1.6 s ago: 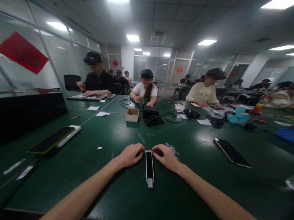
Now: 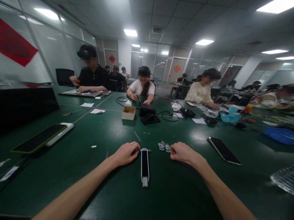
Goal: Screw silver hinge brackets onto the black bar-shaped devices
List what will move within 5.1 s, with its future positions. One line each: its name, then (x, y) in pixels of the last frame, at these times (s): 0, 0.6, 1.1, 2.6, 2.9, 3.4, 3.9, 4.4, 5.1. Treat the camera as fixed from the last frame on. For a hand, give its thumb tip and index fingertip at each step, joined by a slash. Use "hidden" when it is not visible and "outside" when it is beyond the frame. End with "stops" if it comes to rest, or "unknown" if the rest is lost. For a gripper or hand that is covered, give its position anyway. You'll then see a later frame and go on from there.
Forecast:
small metal washer: (171, 156) (151, 150) (151, 149) (149, 151) (148, 150) hidden hidden hidden hidden
right hand: (174, 155)/(172, 157) (153, 150)/(151, 151) (153, 149)/(151, 150) (150, 152)/(148, 150) (150, 153)/(146, 148) (168, 142)/(165, 141) (173, 150)/(172, 151) (172, 153)/(173, 155) (175, 151)/(174, 153)

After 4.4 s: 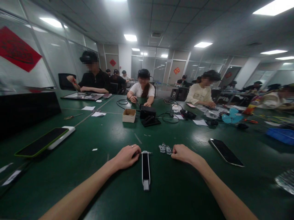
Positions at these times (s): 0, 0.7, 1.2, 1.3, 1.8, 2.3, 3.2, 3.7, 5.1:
right hand: (174, 155)/(174, 157) (177, 153)/(176, 155) (175, 154)/(174, 155) (176, 154)/(175, 156) (169, 142)/(167, 142) (154, 151)/(150, 151) (153, 153)/(150, 152) stops

